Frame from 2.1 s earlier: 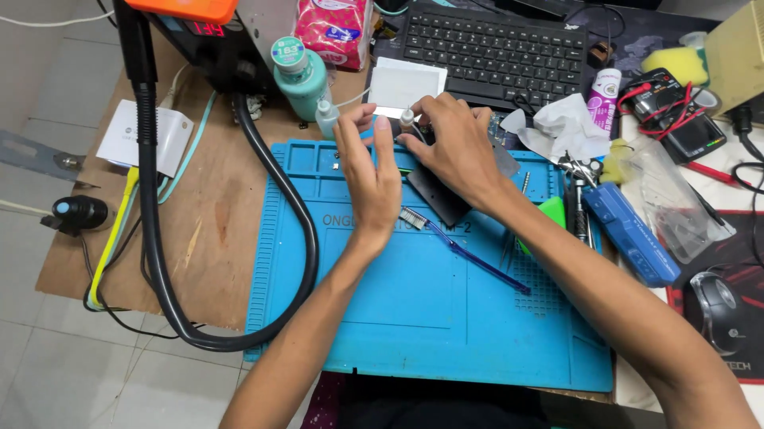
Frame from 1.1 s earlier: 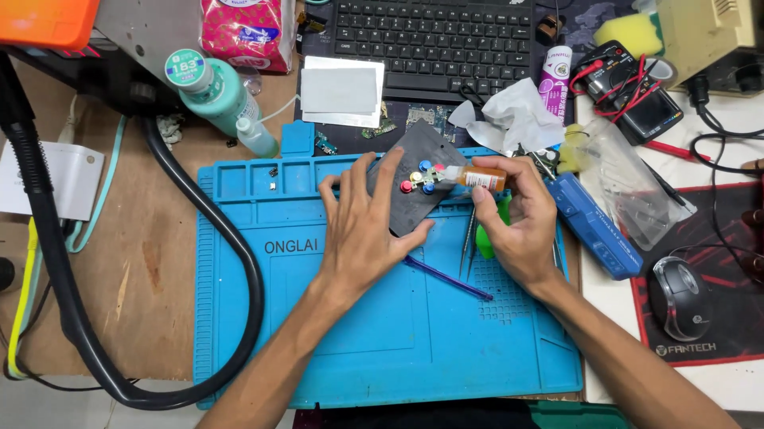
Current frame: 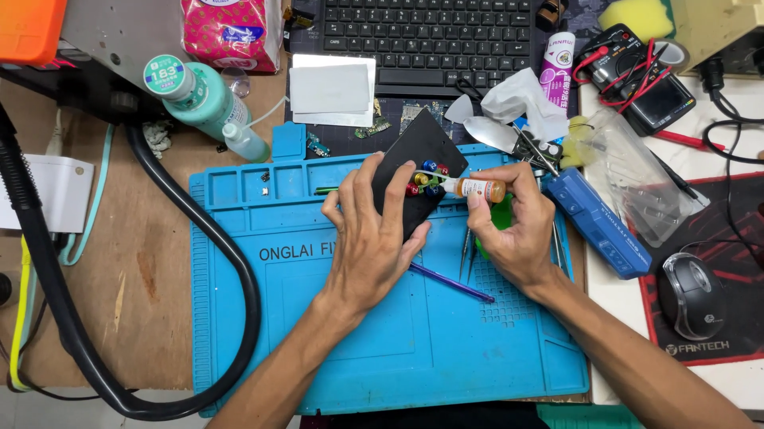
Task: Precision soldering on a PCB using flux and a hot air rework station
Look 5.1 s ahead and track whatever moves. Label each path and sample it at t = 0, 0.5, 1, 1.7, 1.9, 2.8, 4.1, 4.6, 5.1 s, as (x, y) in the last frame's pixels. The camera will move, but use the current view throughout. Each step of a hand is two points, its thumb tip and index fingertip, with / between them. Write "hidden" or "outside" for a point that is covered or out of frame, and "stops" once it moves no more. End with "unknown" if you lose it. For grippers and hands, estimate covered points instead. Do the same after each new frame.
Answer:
left hand: (423, 224)/(413, 165) (422, 222)/(414, 167) (422, 223)/(414, 169) (423, 223)/(413, 174) (423, 223)/(414, 175) (423, 222)/(413, 180) (423, 223)/(411, 184) stops

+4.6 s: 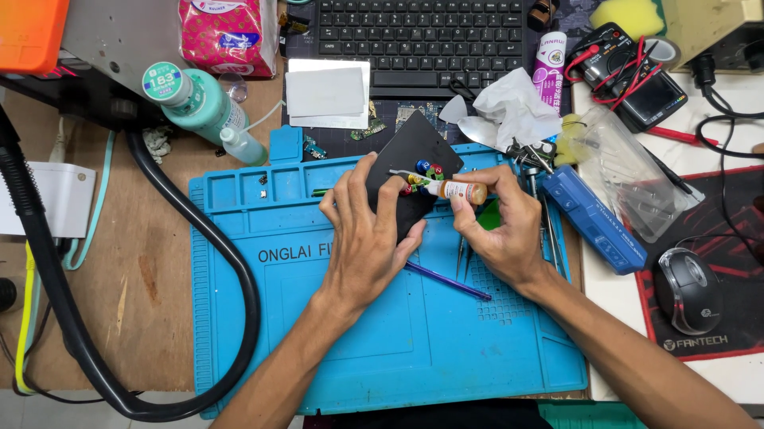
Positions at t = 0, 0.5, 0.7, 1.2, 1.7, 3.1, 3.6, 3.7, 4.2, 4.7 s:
small amber flux bottle with needle tip: (460, 191) (459, 194) (459, 194) (477, 180) (472, 181) (474, 186) (481, 183) stops
right hand: (458, 195)/(461, 174) (458, 198)/(460, 178) (458, 197)/(461, 179) (473, 183)/(475, 168) (469, 186)/(473, 169) (468, 188)/(472, 171) (473, 186)/(478, 170) (475, 187)/(477, 172) (473, 185)/(477, 168) (472, 183)/(477, 166)

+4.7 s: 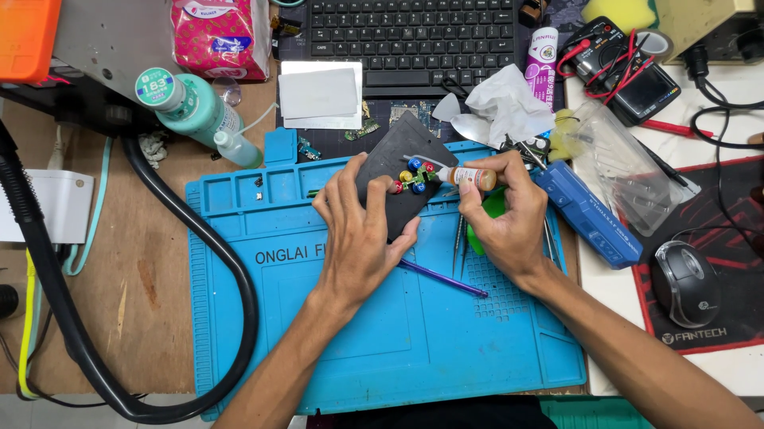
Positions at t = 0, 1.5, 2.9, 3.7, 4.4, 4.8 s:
small amber flux bottle with needle tip: (472, 178) (369, 138) (318, 131) stops
metal tweezers: (461, 241) (461, 241) (461, 241) (460, 205) (445, 214) (450, 216)
tiny metal connector: (258, 182) (258, 182) hidden (397, 199) (402, 206) (409, 207)
left hand: (413, 220)/(395, 192) (332, 182)/(348, 175) (272, 169)/(273, 175) (392, 204)/(395, 191) (399, 209)/(398, 198) (403, 212)/(403, 201)
right hand: (465, 181)/(469, 163) (354, 145)/(350, 119) (478, 226)/(456, 211) (483, 213)/(467, 200) (467, 226)/(456, 207) (463, 226)/(451, 209)

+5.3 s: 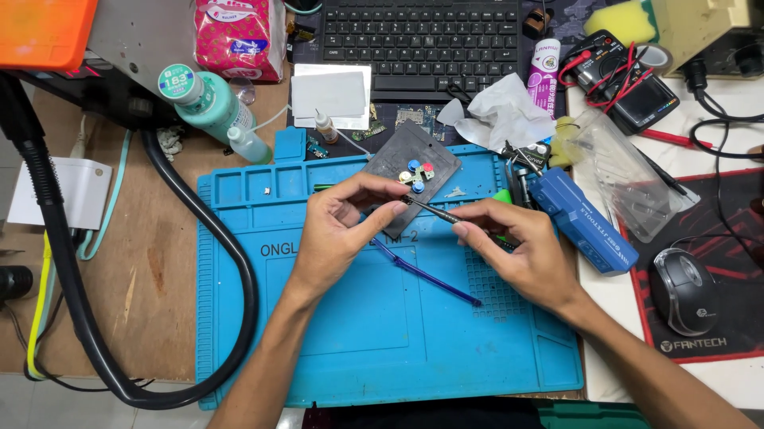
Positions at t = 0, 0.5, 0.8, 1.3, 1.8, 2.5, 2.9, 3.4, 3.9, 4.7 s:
metal tweezers: (452, 219) (445, 222) (446, 221) (442, 222) (363, 207) (247, 203) (270, 207) (362, 202) (420, 197) (472, 192)
black hot air wand with hose: (16, 107) (16, 107) (16, 107) (16, 107) (16, 107) (16, 107) (11, 87) outside (76, 104) (343, 94)
tiny metal connector: (407, 198) (407, 201) (408, 200) (401, 200) (325, 185) (210, 181) (234, 187) (325, 175) (391, 172) (445, 163)
left hand: (405, 206)/(408, 189) (405, 202)/(405, 186) (405, 202)/(405, 187) (343, 159)/(363, 163) (208, 144)/(240, 181) outside/(69, 134) outside/(52, 121) outside outside (276, 70)/(321, 34)
right hand: (460, 223)/(443, 212) (459, 230)/(441, 219) (461, 229)/(443, 218) (455, 229)/(438, 221) (379, 215)/(368, 212) (266, 210)/(270, 214) (288, 217)/(292, 222) (376, 210)/(371, 210) (435, 210)/(429, 210) (477, 203)/(470, 205)

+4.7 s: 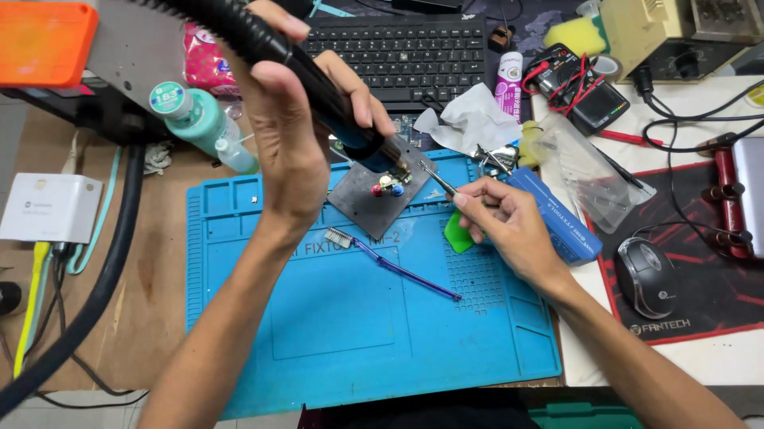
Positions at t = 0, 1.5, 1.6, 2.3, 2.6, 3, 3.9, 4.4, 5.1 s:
metal tweezers: (451, 192) (431, 220) stops
black hot air wand with hose: (325, 98) (365, 113) (368, 113) (368, 113) (366, 113) (365, 112) (371, 116) stops
tiny metal connector: (425, 166) (409, 184) stops
left hand: (267, 75)/(305, 48) (422, 71)/(391, 104) (425, 73)/(398, 108) (421, 73)/(394, 108) (420, 71)/(393, 109) (417, 66)/(392, 109) (426, 73)/(395, 122) stops
right hand: (457, 201)/(451, 204) (434, 228)/(431, 235) stops

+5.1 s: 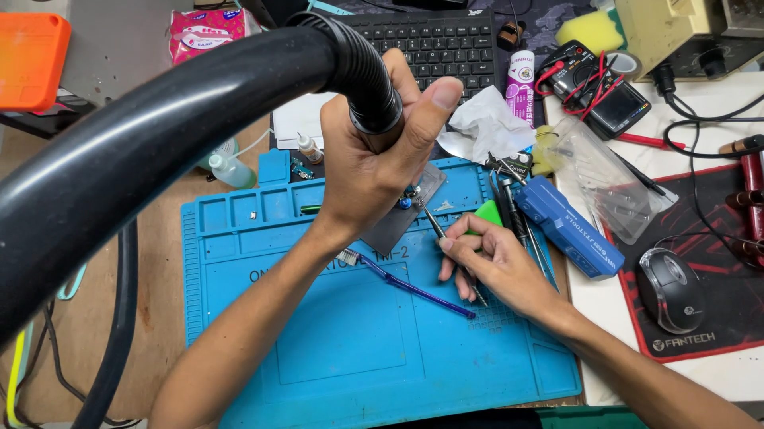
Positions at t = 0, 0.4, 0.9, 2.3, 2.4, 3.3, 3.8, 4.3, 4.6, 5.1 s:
left hand: (450, 91)/(408, 138) (453, 95)/(418, 135) (449, 90)/(411, 136) (435, 78)/(393, 115) (436, 79)/(393, 118) (440, 83)/(398, 117) (439, 80)/(401, 122) (442, 81)/(401, 118) (436, 78)/(395, 113) (445, 80)/(409, 122)

